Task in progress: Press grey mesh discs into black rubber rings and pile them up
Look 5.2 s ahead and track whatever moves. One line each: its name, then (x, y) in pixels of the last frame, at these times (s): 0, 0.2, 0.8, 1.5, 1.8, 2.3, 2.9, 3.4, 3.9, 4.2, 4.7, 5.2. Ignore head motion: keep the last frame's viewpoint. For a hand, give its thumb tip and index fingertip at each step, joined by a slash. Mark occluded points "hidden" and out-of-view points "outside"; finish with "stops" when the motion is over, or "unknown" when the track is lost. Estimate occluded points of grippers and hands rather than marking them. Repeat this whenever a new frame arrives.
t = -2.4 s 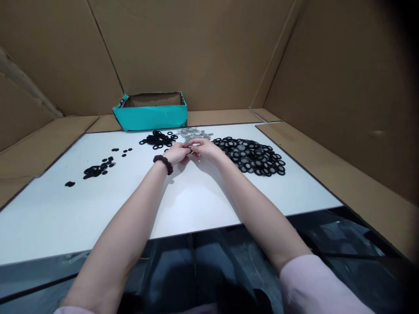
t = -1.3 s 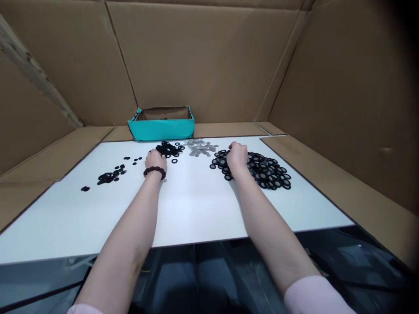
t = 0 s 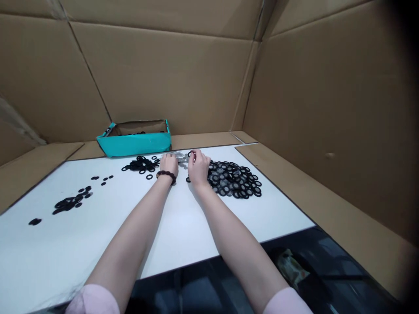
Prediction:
black rubber ring: (191, 154) (194, 155) (189, 155) (175, 164) stops
grey mesh disc: hidden hidden (173, 157) (173, 164) (175, 166) stops
left hand: (177, 159)/(176, 160) (175, 159)/(176, 159) (172, 160)/(176, 157) (174, 166)/(171, 164) (175, 167)/(176, 165) (177, 165)/(176, 171) (176, 164)/(177, 170) (174, 166)/(176, 166) (177, 169)/(177, 168) (178, 169)/(176, 169) (174, 166)/(176, 165) (176, 166)/(178, 165)
right hand: (193, 154)/(190, 153) (195, 154)/(191, 154) (190, 155)/(186, 154) (175, 165)/(175, 168) (177, 167)/(179, 172) (180, 167)/(179, 172) (179, 166)/(179, 171) (176, 169)/(177, 171) stops

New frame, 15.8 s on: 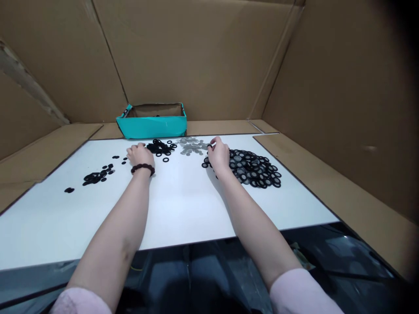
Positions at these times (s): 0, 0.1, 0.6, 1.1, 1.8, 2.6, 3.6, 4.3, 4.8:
black rubber ring: hidden hidden hidden (169, 139) (188, 147) (200, 145) (197, 148) (198, 142) (199, 137)
left hand: (147, 148)/(149, 146) (143, 150)/(146, 148) (143, 152)/(148, 153) (170, 141)/(172, 141) (185, 145)/(189, 144) (194, 165)/(192, 167) (139, 146)/(136, 144) (169, 151)/(170, 152) (170, 150)/(171, 151)
right hand: (211, 147)/(208, 145) (214, 147)/(211, 146) (214, 148)/(213, 148) (194, 145)/(191, 147) (189, 148)/(187, 151) (200, 147)/(197, 147) (200, 151)/(197, 150) (200, 152)/(196, 151) (202, 143)/(197, 140)

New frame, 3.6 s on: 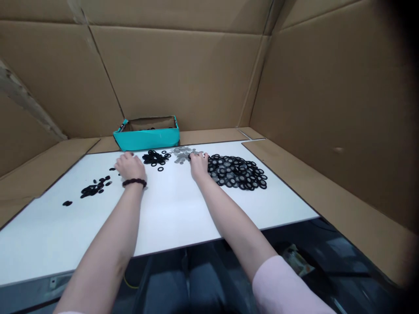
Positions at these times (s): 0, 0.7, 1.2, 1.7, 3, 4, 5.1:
black rubber ring: (191, 156) (191, 151) (192, 147) (200, 141) (179, 158) (177, 163) (176, 164)
left hand: (135, 157)/(132, 156) (163, 161)/(164, 162) (164, 160)/(166, 161) (168, 160)/(171, 161) (176, 163)/(176, 167) (177, 167)/(175, 170) (178, 168)/(174, 172)
right hand: (193, 159)/(190, 158) (193, 160)/(189, 160) (194, 152)/(190, 149) (195, 146)/(198, 142) (179, 158)/(180, 160) (178, 164)/(176, 166) (177, 166)/(176, 168)

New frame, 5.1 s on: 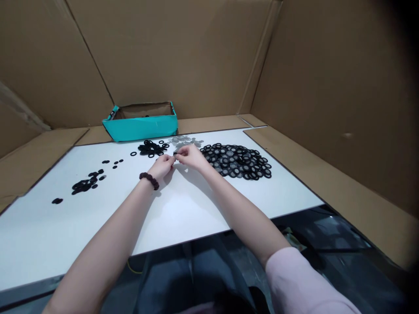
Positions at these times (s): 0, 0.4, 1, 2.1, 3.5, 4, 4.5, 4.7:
left hand: (177, 159)/(173, 163) (178, 159)/(175, 158) (177, 157)/(176, 160) (180, 160)/(176, 160) (179, 157)/(175, 159) (176, 155)/(177, 152) (176, 156)/(174, 158) (175, 154)/(177, 153)

